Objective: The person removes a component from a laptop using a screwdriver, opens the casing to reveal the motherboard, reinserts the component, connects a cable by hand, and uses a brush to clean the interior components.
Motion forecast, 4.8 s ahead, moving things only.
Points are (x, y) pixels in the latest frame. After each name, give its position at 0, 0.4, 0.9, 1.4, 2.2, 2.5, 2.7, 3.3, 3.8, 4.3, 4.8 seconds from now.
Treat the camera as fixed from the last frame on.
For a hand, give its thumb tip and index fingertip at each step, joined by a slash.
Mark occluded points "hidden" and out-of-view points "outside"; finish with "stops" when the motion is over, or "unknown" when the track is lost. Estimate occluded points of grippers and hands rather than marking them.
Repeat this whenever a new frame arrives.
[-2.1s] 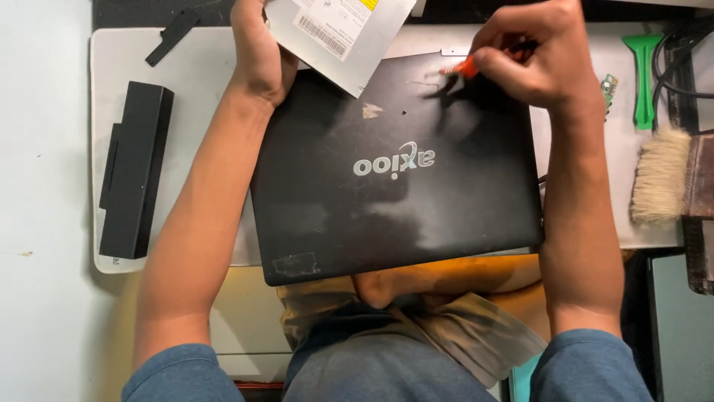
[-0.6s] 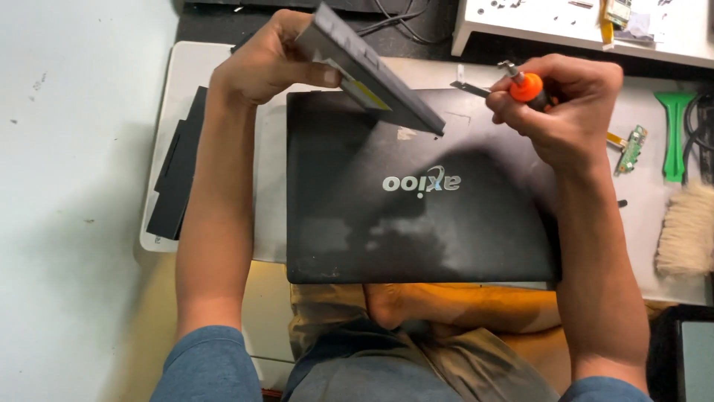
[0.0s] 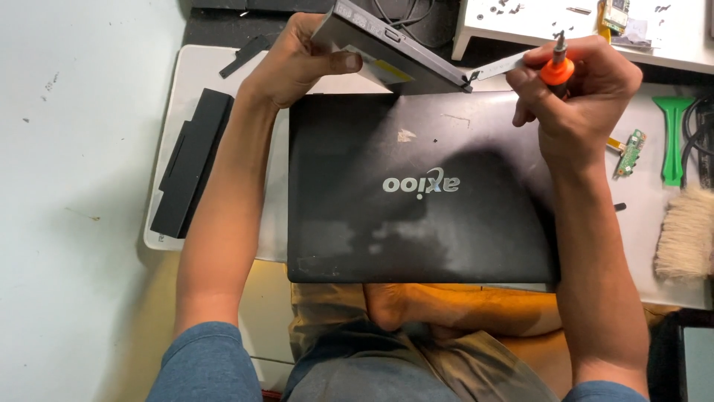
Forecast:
silver optical drive: (390, 50) (395, 51) (392, 28) (438, 36) (442, 45) (448, 49) (447, 49) (448, 52) (450, 54) (434, 70) (432, 96)
orange and black screwdriver: (557, 71) (574, 58) (567, 51) (550, 61) (507, 84) (511, 83) (508, 92) (486, 103) (510, 100) (503, 95) (489, 106)
small metal bracket: (495, 69) (511, 54) (512, 41) (495, 63) (469, 86) (474, 86) (479, 85) (446, 96) (452, 95) (447, 79) (434, 103)
left hand: (361, 65)/(375, 46) (366, 66)/(364, 49) (349, 7)/(359, 7) (402, 34)/(411, 14) (437, 85)/(432, 31) (443, 104)/(438, 35) (445, 103)/(432, 48) (446, 106)/(435, 52) (445, 100)/(436, 63) (442, 90)/(443, 75) (445, 118)/(454, 90)
right hand: (512, 69)/(532, 66) (534, 55)/(548, 56) (534, 49)/(544, 43) (513, 59)/(533, 32) (472, 80)/(490, 69) (476, 78)/(493, 74) (481, 85)/(486, 83) (462, 91)/(468, 85) (460, 99)/(485, 82) (462, 87)/(479, 83) (445, 105)/(466, 97)

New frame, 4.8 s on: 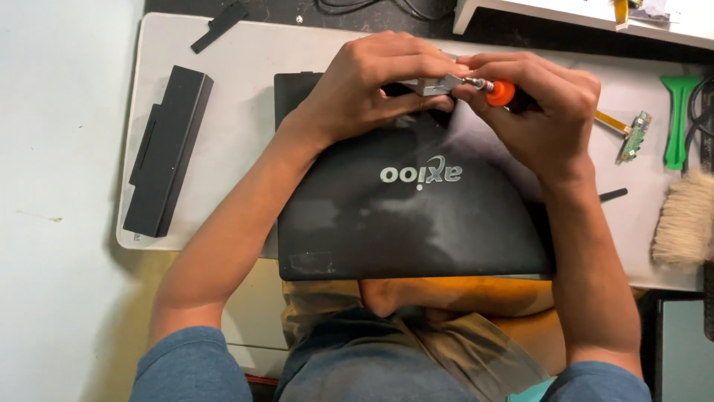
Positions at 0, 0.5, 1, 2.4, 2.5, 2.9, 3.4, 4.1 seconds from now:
silver optical drive: (437, 80) (461, 66) (448, 66) (460, 66) (458, 65) (458, 72) stops
orange and black screwdriver: (501, 93) (526, 83) (509, 78) (572, 66) (560, 109) (535, 126) (535, 115) (541, 131)
left hand: (451, 106)/(464, 75) (449, 86)/(452, 70) (446, 98)/(445, 70) (441, 90)/(445, 72) (444, 89)/(445, 75) (444, 88)/(439, 76) (440, 84)/(428, 79) (438, 91)/(433, 88)
right hand: (451, 90)/(475, 81) (474, 70)/(495, 64) (458, 72)/(482, 62) (584, 85)/(596, 56) (559, 104)/(570, 90) (528, 122)/(528, 107) (527, 110)/(518, 113) (520, 114)/(526, 114)

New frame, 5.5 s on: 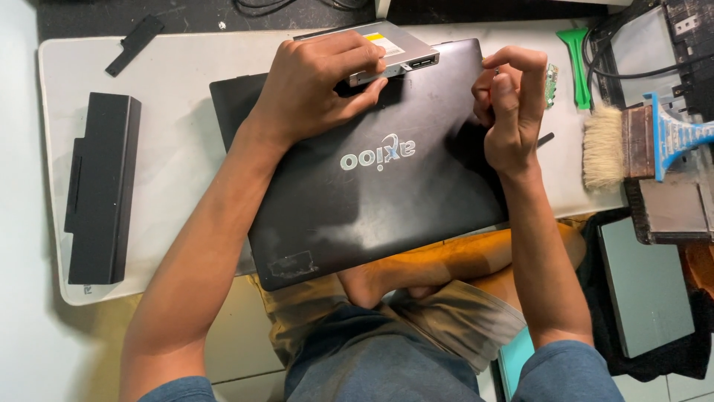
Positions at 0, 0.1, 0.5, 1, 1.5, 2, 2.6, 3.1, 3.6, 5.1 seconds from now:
orange and black screwdriver: (494, 80) (497, 80) (497, 79) (497, 94) (498, 94) (496, 81) (445, 117) (442, 110) (435, 108) (445, 29)
small metal bracket: (382, 74) (382, 73) (384, 73) (385, 73) (384, 72) (382, 71) (389, 69) (392, 72) (394, 73) (380, 53)
left hand: (377, 72)/(373, 72) (377, 73)/(372, 73) (377, 75)/(373, 73) (377, 74)/(378, 66) (376, 75)/(378, 65) (376, 72)/(373, 67) (378, 70)/(366, 75) (382, 74)/(371, 74) (385, 79)/(377, 75) (373, 59)/(362, 60)
right hand: (504, 75)/(491, 68) (497, 80)/(498, 66) (500, 74)/(500, 70) (509, 72)/(502, 72) (513, 71)/(505, 71) (485, 97)/(485, 67) (442, 118)/(436, 98) (437, 110)/(430, 92) (438, 115)/(430, 92) (457, 36)/(479, 21)

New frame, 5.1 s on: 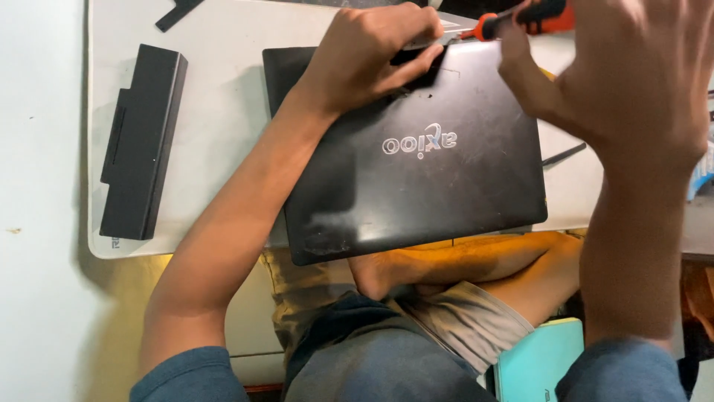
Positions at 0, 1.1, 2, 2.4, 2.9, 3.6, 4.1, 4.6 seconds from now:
orange and black screwdriver: (515, 21) (513, 55) (517, 52) (508, 59) (507, 44) (484, 54) (496, 57) (498, 57)
left hand: (437, 43)/(428, 43) (439, 42)/(429, 39) (440, 42)/(429, 40) (439, 42)/(430, 41) (439, 38)/(428, 46) (437, 45)/(435, 31) (441, 50)/(445, 28) (441, 53)/(445, 33)
right hand: (526, 30)/(553, 16) (506, 57)/(547, 31) (516, 69)/(542, 26) (483, 78)/(527, 33) (501, 25)/(506, 52) (486, 40)/(520, 66) (479, 53)/(540, 69) (488, 50)/(524, 43)

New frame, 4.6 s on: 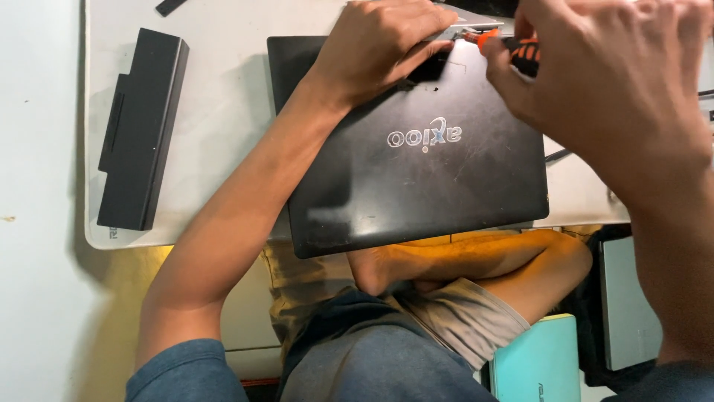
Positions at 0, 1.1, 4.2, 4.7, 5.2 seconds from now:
silver optical drive: (462, 25) (444, 14) hidden hidden (468, 16)
orange and black screwdriver: (505, 47) hidden (491, 108) (498, 109) (513, 62)
small metal bracket: (448, 33) (451, 24) hidden hidden (520, 23)

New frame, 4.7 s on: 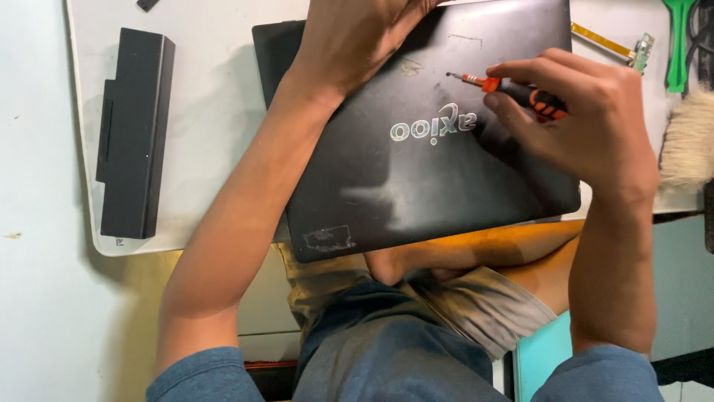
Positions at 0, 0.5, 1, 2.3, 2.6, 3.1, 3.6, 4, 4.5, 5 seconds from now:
silver optical drive: hidden outside outside outside outside outside outside (493, 2) (482, 12) (479, 15)
orange and black screwdriver: (513, 93) (532, 34) outside (501, 20) (495, 19) (484, 16) outside (640, 18) (543, 77) (534, 76)
small metal bracket: hidden (518, 3) (548, 6) (548, 6) (548, 6) (548, 6) (548, 6) (547, 4) (491, 41) (476, 46)
tiny black screw: (448, 74) hidden hidden (466, 6) (461, 5) (458, 6) (459, 19) (461, 30) (462, 44) (450, 45)

